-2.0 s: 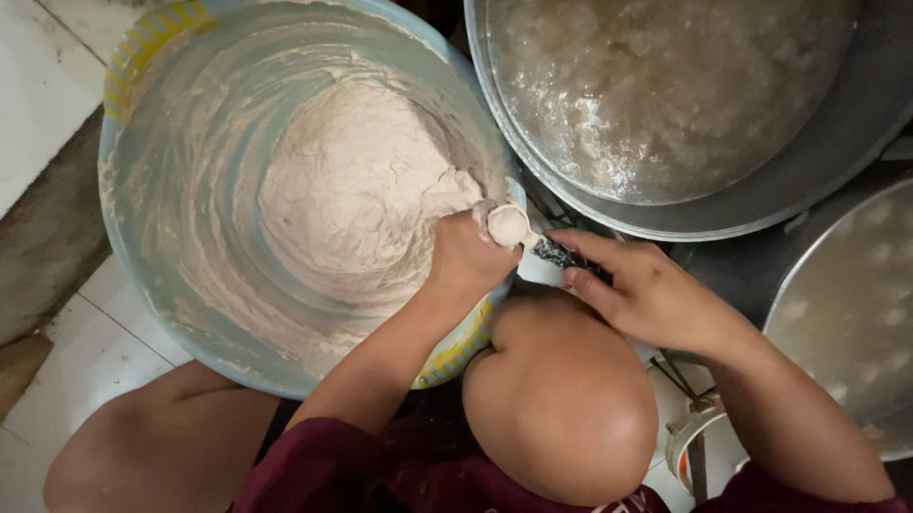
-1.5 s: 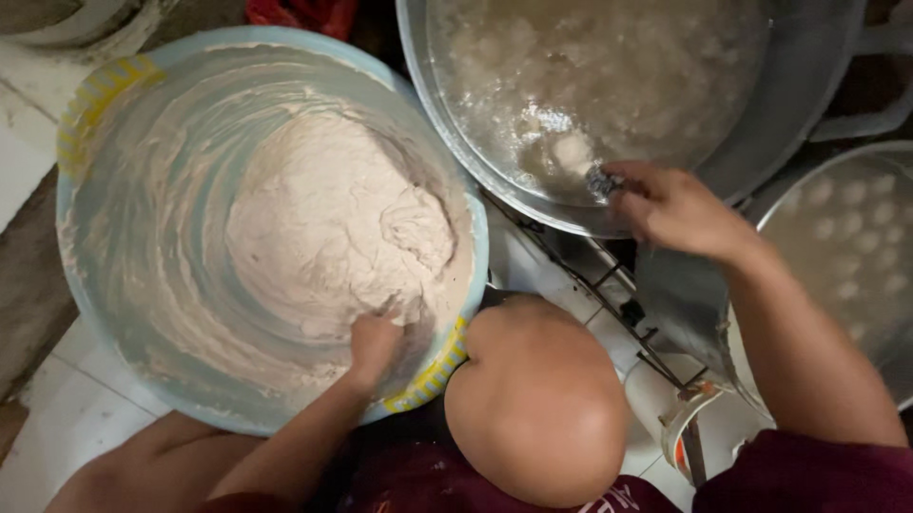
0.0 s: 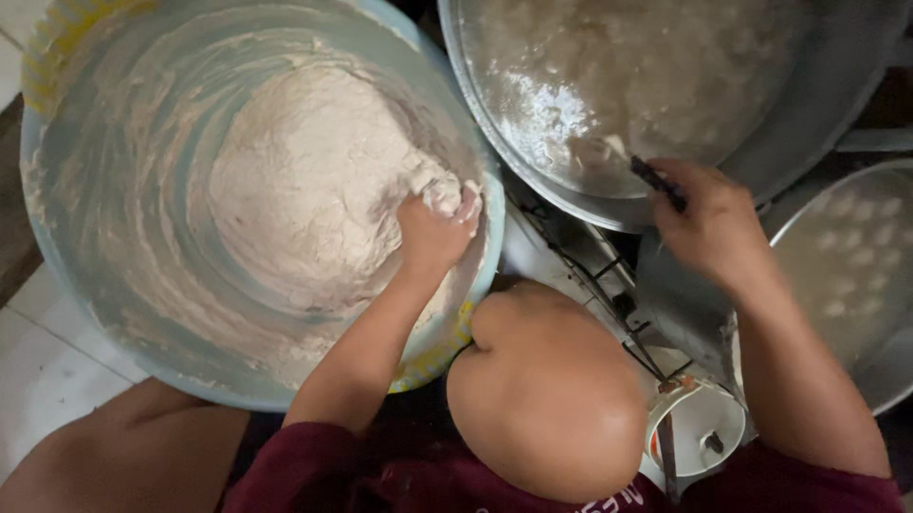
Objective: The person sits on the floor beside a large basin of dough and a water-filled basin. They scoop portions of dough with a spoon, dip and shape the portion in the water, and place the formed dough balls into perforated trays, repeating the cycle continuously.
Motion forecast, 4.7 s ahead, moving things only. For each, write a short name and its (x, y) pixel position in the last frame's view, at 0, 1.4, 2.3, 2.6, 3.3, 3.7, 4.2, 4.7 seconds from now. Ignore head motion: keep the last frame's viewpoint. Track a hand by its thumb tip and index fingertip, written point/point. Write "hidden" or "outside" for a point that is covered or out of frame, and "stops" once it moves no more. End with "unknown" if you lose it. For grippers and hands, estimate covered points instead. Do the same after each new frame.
white scoop spoon with black handle: (638, 165) (654, 115) (625, 161) (546, 201) (645, 120) (677, 117) (519, 223) (679, 128)
mass of pale dough: (314, 182) (311, 178) (309, 183) (309, 181) (343, 188) (300, 183) (306, 183) (310, 182)
left hand: (471, 195)/(459, 202) (482, 204)/(474, 191) (478, 185)/(464, 193) (500, 193)/(483, 194) (325, 71)/(272, 87) (468, 165)/(463, 169) (498, 219)/(491, 206) (476, 177)/(471, 175)
right hand: (653, 199)/(650, 161) (661, 165)/(661, 134) (647, 189)/(647, 155) (578, 228)/(574, 192) (659, 157)/(659, 123) (682, 160)/(693, 145) (545, 255)/(533, 219) (703, 159)/(708, 129)

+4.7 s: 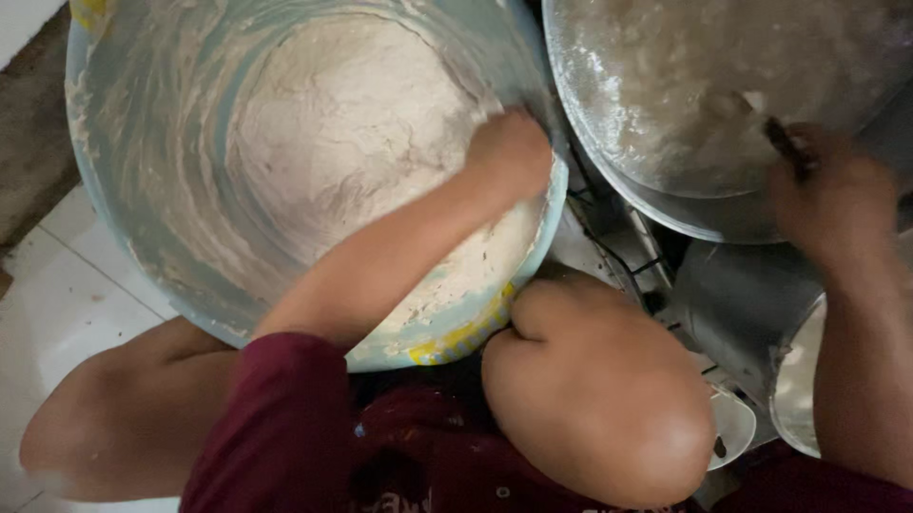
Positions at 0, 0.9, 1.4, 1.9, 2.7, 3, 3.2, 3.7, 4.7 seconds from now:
white scoop spoon with black handle: (766, 124) (766, 115) (763, 107) (591, 204) (648, 110) (578, 178) (563, 189) (636, 69) (563, 166)
mass of pale dough: (354, 135) (380, 152) (385, 142) (385, 136) (367, 124) (378, 121) (365, 126) (377, 148) (357, 125)
left hand: (529, 151)/(522, 147) (317, 73)/(305, 76) (440, 248)/(453, 227) (554, 192)/(525, 185) (527, 160)/(507, 168) (546, 170)/(521, 156) (539, 167)/(527, 160) (407, 157)/(355, 134) (535, 155)/(517, 140)
right hand: (787, 162)/(800, 129) (752, 155)/(784, 120) (767, 161)/(789, 115) (616, 243)/(609, 194) (654, 143)/(662, 102) (605, 217)/(596, 176) (590, 218)/(573, 184) (650, 107)/(647, 68) (600, 199)/(582, 172)

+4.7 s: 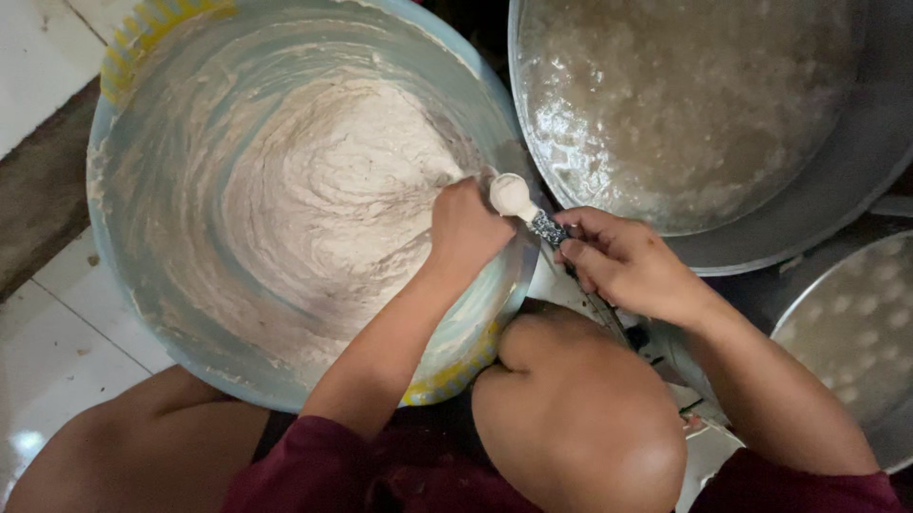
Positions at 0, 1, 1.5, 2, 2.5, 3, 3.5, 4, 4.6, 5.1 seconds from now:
white scoop spoon with black handle: (536, 219) (537, 232) (612, 123) (652, 94) (542, 234) (676, 185) (558, 238) (677, 187) (580, 238) (563, 243)
mass of pale dough: (349, 185) (354, 185) (368, 204) (359, 183) (361, 177) (356, 182) (367, 187) (372, 206) (349, 195) (349, 191)
left hand: (512, 208)/(495, 196) (509, 216)/(498, 210) (324, 250)/(316, 253) (481, 235)/(483, 211) (519, 217)/(508, 206) (495, 207)/(464, 206) (533, 225)/(514, 216) (392, 107)/(328, 108) (522, 230)/(513, 223) (477, 212)/(468, 192)
right hand: (570, 248)/(553, 224) (561, 263)/(548, 231) (620, 165)/(614, 131) (651, 137)/(662, 106) (566, 271)/(561, 231) (689, 228)/(695, 187) (581, 271)/(575, 228) (690, 226)/(690, 187) (615, 273)/(609, 244) (595, 269)/(577, 242)

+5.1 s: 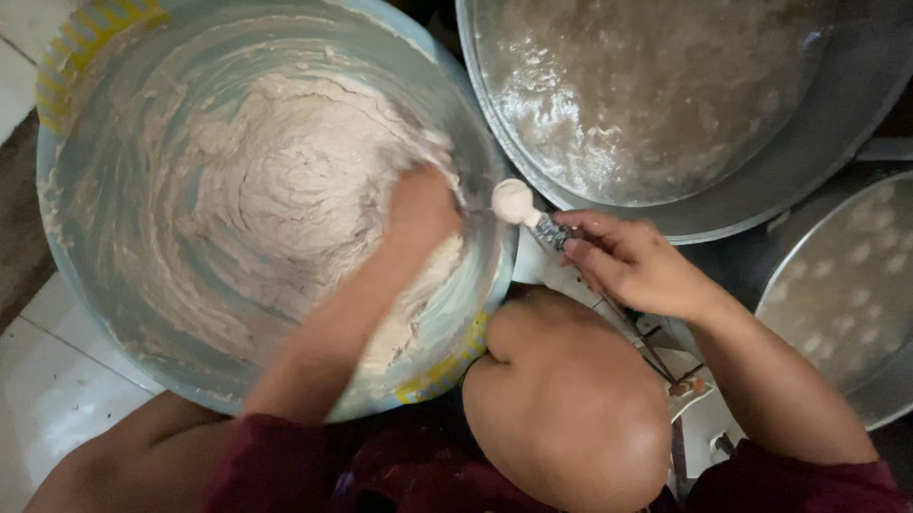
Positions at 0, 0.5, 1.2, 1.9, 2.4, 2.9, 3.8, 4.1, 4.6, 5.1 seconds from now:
white scoop spoon with black handle: (542, 224) (664, 136) (585, 215) (637, 185) (548, 222) (597, 195) (552, 224) (542, 235) (670, 162) (536, 229)
mass of pale dough: (321, 192) (345, 206) (339, 186) (341, 189) (340, 187) (350, 199) (338, 184) stops
left hand: (455, 199)/(444, 180) (311, 275)/(286, 262) (505, 222)/(482, 210) (469, 200)/(437, 189) (514, 215)/(494, 203) (404, 175)/(351, 173) (516, 217)/(496, 208) (500, 208)/(485, 203) (492, 216)/(486, 207) (507, 219)/(493, 207)
right hand: (576, 248)/(557, 221) (679, 171)/(687, 136) (623, 244)/(610, 216) (658, 224)/(658, 178) (574, 261)/(564, 217) (626, 224)/(608, 191) (581, 259)/(573, 219) (577, 257)/(557, 230) (678, 198)/(680, 164) (559, 259)/(543, 224)

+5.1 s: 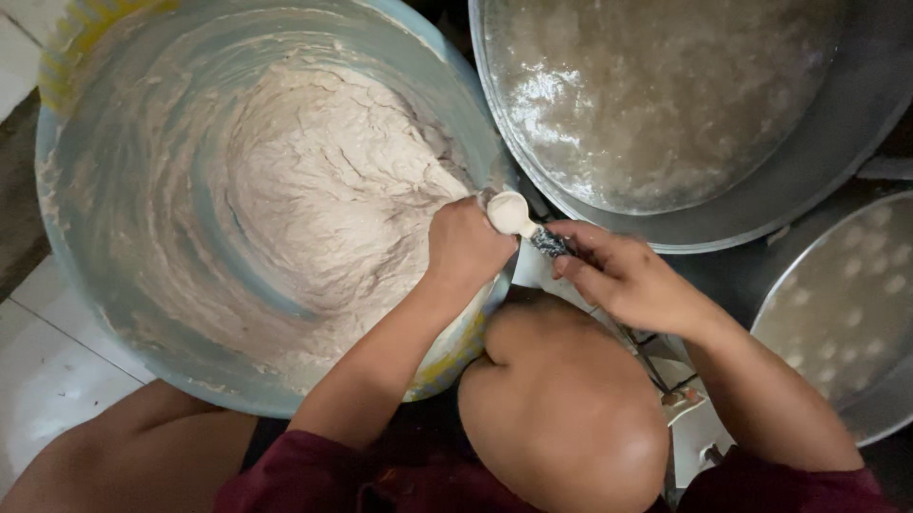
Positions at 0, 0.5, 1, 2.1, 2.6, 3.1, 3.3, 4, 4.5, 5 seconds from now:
white scoop spoon with black handle: (538, 234) (646, 144) (683, 119) (582, 214) (535, 238) (614, 198) (575, 220) (538, 218) (647, 129) (602, 174)
left hand: (508, 223)/(495, 210) (441, 190)/(403, 180) (496, 206)/(488, 200) (507, 214)/(489, 215) (475, 248)/(450, 232) (437, 243)/(430, 240) (474, 206)/(467, 198) (475, 200)/(458, 193) (462, 206)/(445, 199) (511, 203)/(491, 200)
right hand: (561, 264)/(545, 229) (660, 178)/(653, 146) (685, 167)/(683, 150) (608, 244)/(605, 204) (568, 265)/(550, 238) (624, 240)/(622, 201) (595, 256)/(592, 219) (567, 239)/(549, 216) (649, 163)/(667, 129) (636, 214)/(624, 185)

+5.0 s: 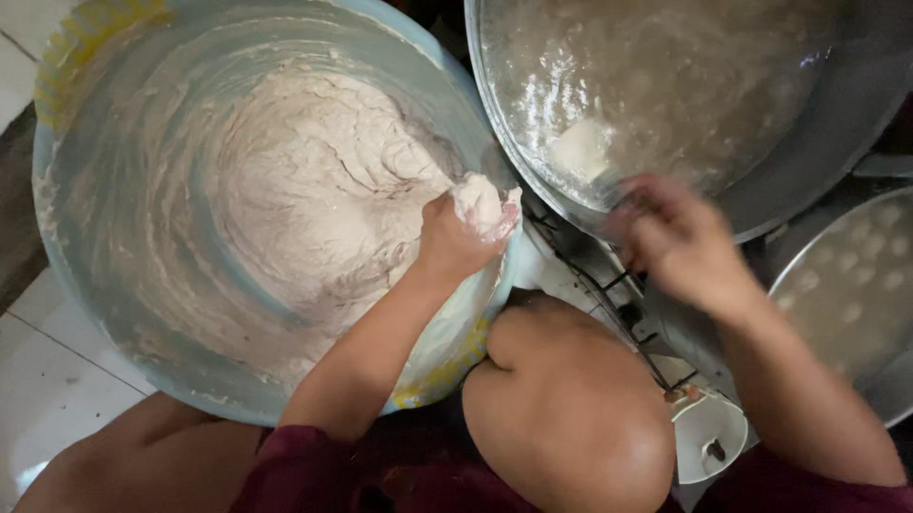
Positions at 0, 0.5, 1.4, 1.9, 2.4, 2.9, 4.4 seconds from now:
white scoop spoon with black handle: (602, 178) (554, 216) (528, 217) (576, 64) outside (511, 172) (610, 52)
mass of pale dough: (325, 188) (320, 193) (321, 191) (352, 199) (315, 181) (310, 184) (351, 205)
left hand: (511, 209)/(491, 206) (489, 207)/(475, 190) (505, 196)/(498, 190) (333, 106)/(269, 105) (463, 159)/(451, 151) (495, 163)/(481, 154) (351, 95)/(314, 107)
right hand: (636, 218)/(624, 189) (587, 239)/(568, 215) (552, 249)/(540, 210) (592, 92)/(579, 75) (640, 3)/outside (538, 201)/(529, 164) (629, 99)/(620, 68)

